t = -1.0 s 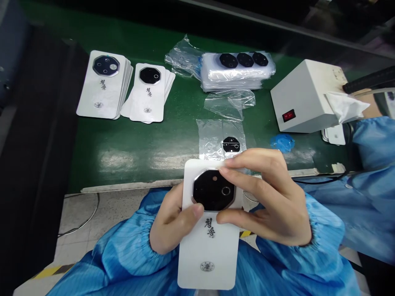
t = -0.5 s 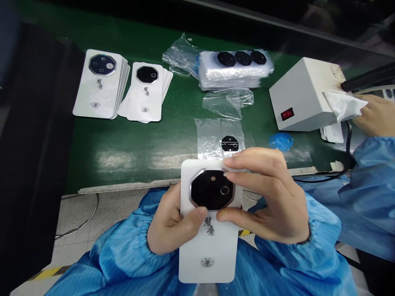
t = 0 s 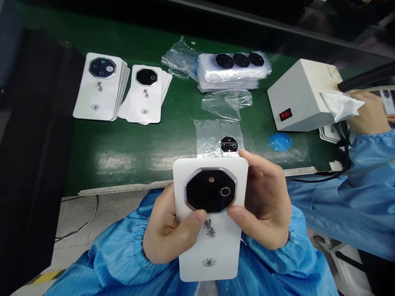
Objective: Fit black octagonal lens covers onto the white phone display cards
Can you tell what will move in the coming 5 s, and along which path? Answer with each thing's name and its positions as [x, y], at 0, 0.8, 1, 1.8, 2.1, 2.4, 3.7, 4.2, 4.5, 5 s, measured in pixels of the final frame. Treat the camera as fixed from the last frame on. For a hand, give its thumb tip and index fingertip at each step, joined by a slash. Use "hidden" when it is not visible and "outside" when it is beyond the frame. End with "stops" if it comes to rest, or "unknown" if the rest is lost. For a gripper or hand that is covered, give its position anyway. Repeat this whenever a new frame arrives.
white phone card with black lens cover: [210, 220] [210, 223] [209, 221] [211, 209] [212, 213] [215, 210] [213, 215] [208, 209] [200, 209] [152, 98]
clear sheet with one lens cover: [218, 141] [218, 141] [218, 141] [218, 141] [218, 141] [218, 141] [218, 141] [218, 141] [218, 141] [229, 162]
left hand: [208, 208]/[211, 185] [207, 210]/[211, 191] [206, 212]/[212, 187] [208, 201]/[221, 191] [207, 197]/[217, 188] unknown
right hand: [235, 204]/[240, 154] [230, 211]/[241, 152] [229, 209]/[242, 153] [216, 201]/[235, 150] [219, 196]/[233, 153] [229, 188]/[234, 157] [224, 188]/[227, 197] [222, 189]/[213, 189] [205, 202]/[206, 201] [226, 168]/[221, 164]

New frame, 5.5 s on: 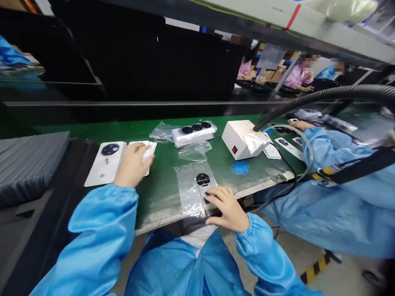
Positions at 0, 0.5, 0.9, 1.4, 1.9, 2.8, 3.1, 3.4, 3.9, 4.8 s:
white phone card with black lens cover: [143, 158] [133, 157] stops
clear sheet with one lens cover: [197, 186] [200, 188] [203, 191] [205, 177] [201, 180] [206, 199] [219, 160] [239, 105] [239, 113] [239, 124]
white phone card with bare camera module: [106, 163] [106, 163] [106, 163] [106, 163] [106, 163] [106, 163] [106, 163] [106, 163] [105, 159] [105, 152]
left hand: [152, 154]/[150, 146] [193, 178]/[193, 170] [197, 182]/[198, 177] [195, 185]/[197, 172] [206, 195]/[208, 186] [208, 249]/[212, 203] [189, 149]/[188, 142] [183, 137]/[177, 128] [184, 136]/[185, 134] [120, 145]/[110, 140]
right hand: [203, 220]/[204, 199] [204, 160]/[206, 161] [223, 208]/[217, 207] [212, 167]/[212, 172] [207, 172]/[210, 172] [218, 214]/[210, 201] [230, 159]/[228, 159] [242, 116]/[246, 109] [221, 128]/[225, 123] [186, 141]/[186, 130]

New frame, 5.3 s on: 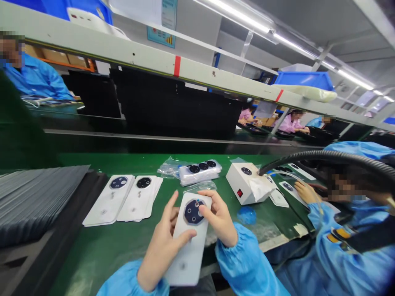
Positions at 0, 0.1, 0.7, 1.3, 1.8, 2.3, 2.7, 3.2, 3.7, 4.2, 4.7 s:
white phone card with bare camera module: [189, 237] [196, 253] [144, 202] [141, 198] stops
clear sheet with six lens covers: [202, 167] [202, 167] [202, 167] [200, 168] [196, 168] [185, 163] [205, 194] [209, 209] [208, 210] [211, 216] [220, 231]
empty clear plastic film: [201, 187] [201, 187] [201, 187] [201, 187] [201, 187] [198, 195] outside hidden hidden hidden hidden
left hand: [198, 228]/[181, 197] [193, 233]/[189, 214] [148, 186]/[146, 178] [180, 188]/[179, 179] [189, 179]/[188, 170] [183, 157]/[184, 157] [209, 185]/[203, 189] [207, 195]/[207, 199] [204, 194]/[204, 194] [202, 198]/[202, 196] [215, 209]/[217, 197]
right hand: [198, 208]/[196, 197] [197, 216]/[195, 202] [185, 175]/[185, 168] [187, 170]/[188, 166] [196, 155]/[196, 152] [205, 182]/[206, 178] outside unknown

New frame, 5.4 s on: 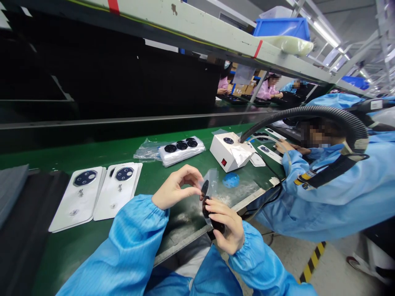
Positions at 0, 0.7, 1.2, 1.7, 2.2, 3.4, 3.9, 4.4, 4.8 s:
clear sheet with six lens covers: [209, 202] [208, 205] [208, 205] [204, 210] [210, 226] [222, 253] [204, 209] [202, 207] [221, 217]
left hand: [202, 191]/[200, 180] [202, 191]/[201, 179] [202, 191]/[201, 181] [199, 191]/[193, 190] [214, 203]/[215, 209] [212, 213]/[204, 216] [188, 201]/[186, 193] [196, 256]/[199, 259] [204, 272]/[206, 256]
right hand: [216, 230]/[210, 218] [219, 240]/[212, 223] [218, 241]/[212, 223] [217, 247]/[208, 226] [224, 206]/[222, 196] [226, 206]/[225, 205] [202, 176]/[202, 171] [200, 260]/[196, 230] [211, 238]/[213, 242]

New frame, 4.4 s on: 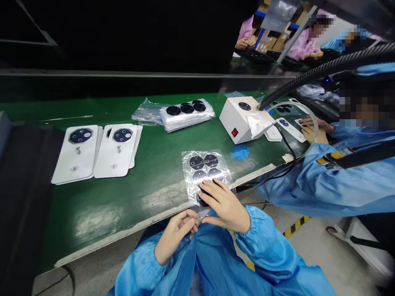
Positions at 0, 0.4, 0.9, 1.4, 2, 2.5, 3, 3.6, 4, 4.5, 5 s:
clear sheet with six lens covers: [206, 177] [225, 188] [183, 165] [199, 181] [199, 182] [199, 181] [199, 181] [200, 181] [199, 181] [198, 181] [193, 174]
left hand: [196, 218]/[199, 220] [204, 232]/[206, 220] [192, 223]/[199, 207] [189, 224]/[193, 222] [193, 224]/[193, 231] [192, 225]/[192, 233] [191, 226]/[196, 226] [192, 228]/[197, 227] [190, 220]/[193, 222] [182, 217]/[185, 214] [166, 217]/[171, 207]
right hand: [200, 222]/[198, 196] [213, 205]/[215, 210] [203, 162]/[192, 162] [210, 221]/[204, 207] [198, 227]/[199, 230] [199, 226]/[198, 226] [200, 225]/[199, 229] [201, 224]/[199, 229] [199, 226]/[198, 230] [187, 210]/[189, 213] [173, 200]/[176, 200]

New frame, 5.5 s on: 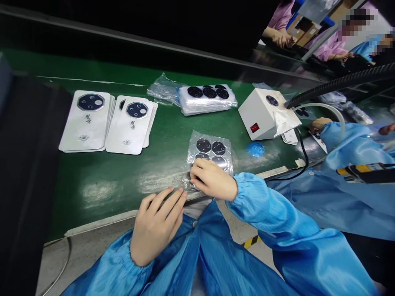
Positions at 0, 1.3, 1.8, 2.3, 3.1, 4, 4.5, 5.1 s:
clear sheet with six lens covers: [209, 162] [202, 158] [200, 158] [200, 157] [196, 156] stops
right hand: [190, 179]/[191, 179] [191, 188]/[202, 176] [195, 179]/[200, 175] [193, 188]/[200, 182] [199, 170]/[201, 171] [204, 169]/[206, 171] [203, 170]/[205, 170] [194, 140]/[194, 140]

